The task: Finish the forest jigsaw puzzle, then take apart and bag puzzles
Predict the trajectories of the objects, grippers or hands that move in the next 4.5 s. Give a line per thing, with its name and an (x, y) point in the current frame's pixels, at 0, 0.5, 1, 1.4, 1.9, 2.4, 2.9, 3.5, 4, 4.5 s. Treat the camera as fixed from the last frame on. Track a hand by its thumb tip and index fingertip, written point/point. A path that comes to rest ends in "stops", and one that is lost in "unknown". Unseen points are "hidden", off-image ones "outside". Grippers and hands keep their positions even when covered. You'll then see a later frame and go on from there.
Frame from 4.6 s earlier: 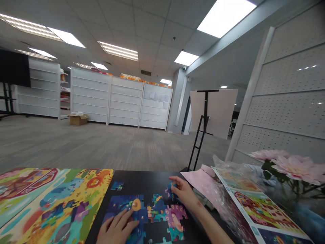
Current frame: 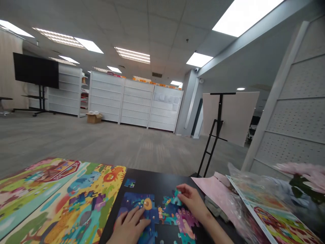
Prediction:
teal leafy puzzle piece: (176, 198) (158, 199) (177, 190) (188, 195) (203, 202) stops
left hand: outside/(149, 223) (137, 243)/(150, 223) (133, 234)/(138, 201) outside outside/(135, 241) (141, 241)/(151, 217) (156, 195)/(162, 186) (152, 205)/(160, 201) (148, 200)/(156, 195) (150, 204)/(158, 205)
right hand: (178, 195)/(176, 190) (162, 197)/(158, 190) (181, 184)/(176, 181) (196, 192)/(192, 191) outside/(143, 223) (169, 199)/(164, 200) (165, 194)/(163, 187) (165, 203)/(161, 197) (168, 211)/(160, 202) (168, 210)/(159, 204)

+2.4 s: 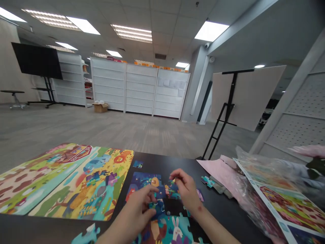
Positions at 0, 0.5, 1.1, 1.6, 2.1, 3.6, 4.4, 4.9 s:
dark blue corner puzzle piece: (138, 165) (138, 165) (138, 165) (138, 165) (138, 165) (136, 160) (175, 186) (176, 191)
left hand: (150, 211)/(158, 192) (163, 174)/(168, 167) (160, 183)/(166, 179) (155, 178)/(163, 174) (158, 182)/(164, 182) (138, 161)/(140, 158) (173, 186)/(169, 184) (177, 198)/(168, 196)
right hand: (175, 178)/(170, 178) (171, 173)/(169, 168) (171, 181)/(167, 176) (174, 187)/(166, 181) (174, 186)/(166, 182) (183, 172)/(177, 165) (175, 195)/(176, 183) (182, 185)/(183, 182)

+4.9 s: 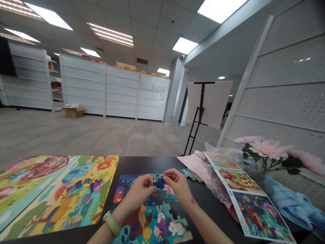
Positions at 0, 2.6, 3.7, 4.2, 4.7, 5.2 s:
teal leafy puzzle piece: (185, 173) (185, 173) (185, 173) (185, 169) (165, 180) (159, 192)
light turquoise puzzle piece: hidden outside (106, 216) (146, 201) (131, 190) (136, 190)
right hand: (163, 176)/(165, 175) (183, 164)/(181, 162) (198, 159)/(195, 157) (181, 170)/(181, 166) (162, 179)/(163, 176) (168, 195)/(156, 191)

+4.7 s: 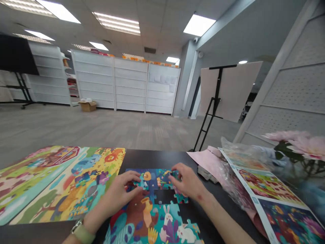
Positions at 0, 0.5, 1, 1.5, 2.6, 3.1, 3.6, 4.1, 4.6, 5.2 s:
teal leafy puzzle piece: (173, 176) (168, 190) (164, 197) (173, 173) hidden hidden hidden hidden hidden hidden
light turquoise puzzle piece: (138, 183) (143, 184) (141, 184) (143, 185) (140, 191) (140, 191) (140, 191) (140, 190) (139, 190) (138, 193)
purple puzzle piece: (103, 178) (103, 178) (103, 178) (103, 178) (107, 173) (103, 174) (142, 180) (163, 182) (162, 194) (166, 186)
left hand: (141, 185)/(142, 184) (141, 185)/(142, 183) (142, 186)/(142, 184) (137, 191)/(145, 179) (110, 181)/(114, 166) (105, 179)/(107, 164) (144, 179)/(136, 182) (149, 219)/(152, 200) (142, 230)/(151, 210) (126, 218)/(135, 203)
right hand: (170, 176)/(171, 173) (177, 194)/(163, 189) (174, 204)/(161, 197) (174, 173)/(171, 170) (164, 185)/(164, 187) (166, 180)/(166, 184) (161, 198)/(159, 192) (169, 182)/(166, 176) (167, 192)/(162, 189) (170, 182)/(167, 182)

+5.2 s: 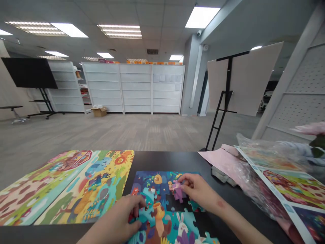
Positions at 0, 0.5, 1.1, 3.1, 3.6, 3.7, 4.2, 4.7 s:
purple puzzle piece: (177, 190) (188, 182) (200, 183) hidden (205, 197) (205, 197) (205, 197) hidden
teal edge puzzle piece: hidden hidden hidden (176, 217) (258, 215) (251, 215) (256, 216) (255, 219)
dark teal flower puzzle piece: hidden (100, 179) (100, 179) (100, 179) (98, 182) (98, 182) (197, 205) (215, 224)
left hand: (136, 224)/(145, 209) (136, 226)/(144, 211) (137, 225)/(143, 214) (174, 234)/(175, 220) (102, 185)/(104, 178) (102, 186)/(103, 177) (207, 218)/(210, 215) (211, 221)/(216, 212)
right hand: (181, 186)/(178, 186) (190, 179)/(189, 179) (206, 178)/(202, 179) unknown

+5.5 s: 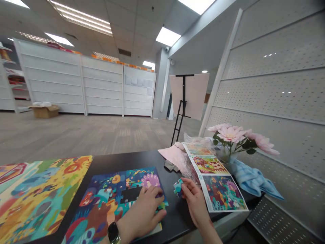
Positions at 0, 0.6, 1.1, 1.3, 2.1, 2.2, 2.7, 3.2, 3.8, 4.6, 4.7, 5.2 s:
light turquoise puzzle piece: (105, 196) hidden hidden hidden (99, 196) (100, 198) (97, 196) stops
teal edge puzzle piece: (179, 188) (172, 195) (166, 213) (165, 212) (158, 199) (155, 199) (156, 200) (136, 193) (128, 196) (122, 195) (122, 195) (145, 171)
left hand: (166, 213)/(169, 203) (126, 180)/(131, 172) (123, 211)/(128, 195) (114, 205)/(122, 193) (97, 199)/(103, 191) (97, 202)/(104, 193) (85, 195)/(90, 189) (83, 194)/(88, 189) (89, 198)/(95, 192) (89, 201)/(95, 193) stops
right hand: (182, 184)/(181, 180) (174, 191)/(174, 186) (167, 201)/(164, 200) (169, 204)/(163, 201) (160, 202)/(159, 192) (155, 203)/(156, 189) (156, 198)/(159, 193) (133, 188)/(136, 185) (129, 196)/(129, 199) (129, 201)/(121, 197) (129, 201)/(122, 197) (148, 177)/(146, 176)

